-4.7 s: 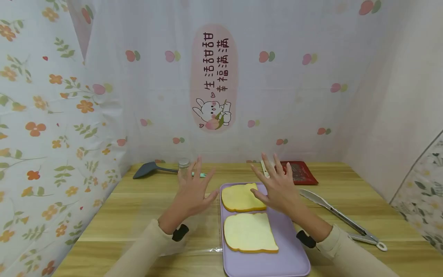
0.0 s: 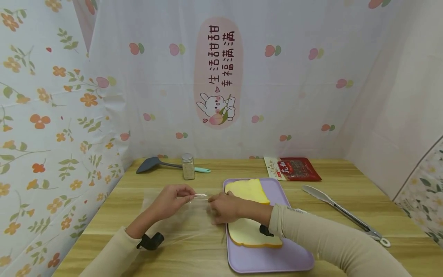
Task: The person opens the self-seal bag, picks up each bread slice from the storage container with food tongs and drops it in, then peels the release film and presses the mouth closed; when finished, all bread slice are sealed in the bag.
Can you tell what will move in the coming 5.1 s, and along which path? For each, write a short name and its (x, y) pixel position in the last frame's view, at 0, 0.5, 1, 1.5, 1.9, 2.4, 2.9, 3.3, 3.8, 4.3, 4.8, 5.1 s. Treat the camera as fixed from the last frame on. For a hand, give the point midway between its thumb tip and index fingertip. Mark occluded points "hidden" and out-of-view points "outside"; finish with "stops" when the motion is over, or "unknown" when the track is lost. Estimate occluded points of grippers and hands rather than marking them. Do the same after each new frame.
right hand: (212, 219) (198, 216) (196, 221) (197, 216) (198, 218) (206, 221) (209, 223) (219, 220) (245, 212) (281, 208) (317, 209) (329, 211)

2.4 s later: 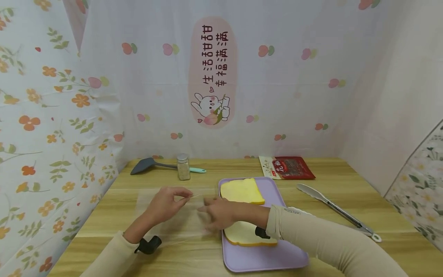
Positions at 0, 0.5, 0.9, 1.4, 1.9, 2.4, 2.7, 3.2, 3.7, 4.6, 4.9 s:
metal food tongs with white tips: (335, 208) (335, 208) (335, 208) (335, 208) (335, 208) (335, 208) (332, 213) (332, 214) (330, 209) (305, 222) (302, 222)
right hand: (201, 221) (205, 223) (214, 220) (240, 212) (275, 206) (311, 207) (323, 209) (325, 211) (323, 207) (298, 221) (295, 222)

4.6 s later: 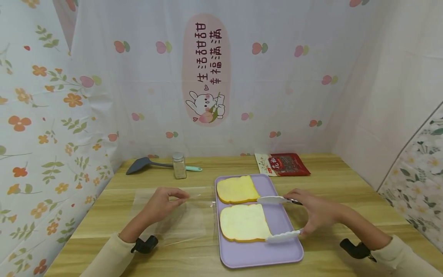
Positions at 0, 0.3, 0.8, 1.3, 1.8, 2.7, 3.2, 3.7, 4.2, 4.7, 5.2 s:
metal food tongs with white tips: (300, 216) (297, 216) (287, 214) (287, 213) (288, 214) (268, 202) (263, 198) (249, 202) (234, 203) (221, 204) (217, 206)
pale white bread slice: (244, 222) (244, 222) (244, 222) (244, 222) (244, 223) (222, 209) (220, 205) (204, 210) (192, 211) (182, 214) (179, 216)
right hand: (293, 217) (290, 217) (281, 217) (281, 217) (282, 217) (261, 206) (258, 203) (243, 205) (229, 205) (217, 207) (215, 208)

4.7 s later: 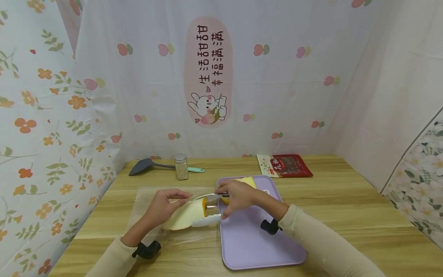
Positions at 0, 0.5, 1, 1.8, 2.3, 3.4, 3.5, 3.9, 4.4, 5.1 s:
metal food tongs with white tips: (223, 205) (220, 207) (220, 209) (220, 207) (223, 208) (252, 211) (256, 209) (277, 204) (285, 199) (287, 204)
right hand: (219, 208) (217, 209) (217, 211) (217, 207) (220, 209) (249, 211) (253, 210) (274, 204) (284, 199) (285, 204)

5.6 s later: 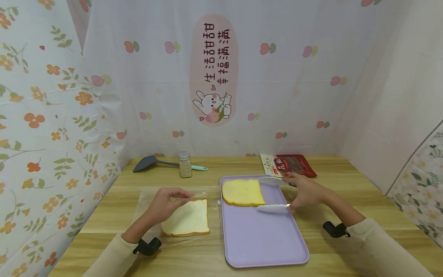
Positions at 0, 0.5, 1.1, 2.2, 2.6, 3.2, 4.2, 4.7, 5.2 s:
metal food tongs with white tips: (287, 195) (277, 187) (266, 186) (267, 185) (267, 184) (270, 189) (283, 189) (285, 195) (283, 194)
right hand: (286, 194) (275, 187) (264, 186) (264, 187) (264, 186) (269, 189) (282, 189) (284, 195) (281, 194)

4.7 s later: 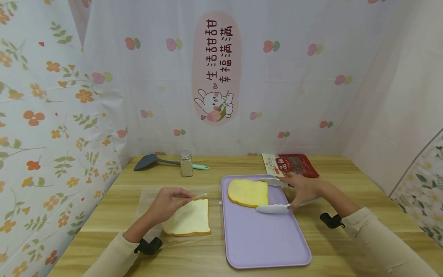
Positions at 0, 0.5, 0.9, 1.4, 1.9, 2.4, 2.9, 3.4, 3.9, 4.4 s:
metal food tongs with white tips: (287, 195) (284, 194) (285, 195) (285, 197) (287, 204) (275, 206) (259, 206) (246, 206) (234, 208) (229, 209)
yellow bread slice: (248, 193) (247, 192) (246, 192) (244, 193) (243, 201) (227, 209) (211, 211) (201, 211) (190, 214) (185, 215)
right hand: (286, 195) (283, 194) (283, 195) (282, 196) (285, 204) (270, 208) (254, 209) (242, 208) (231, 210) (226, 209)

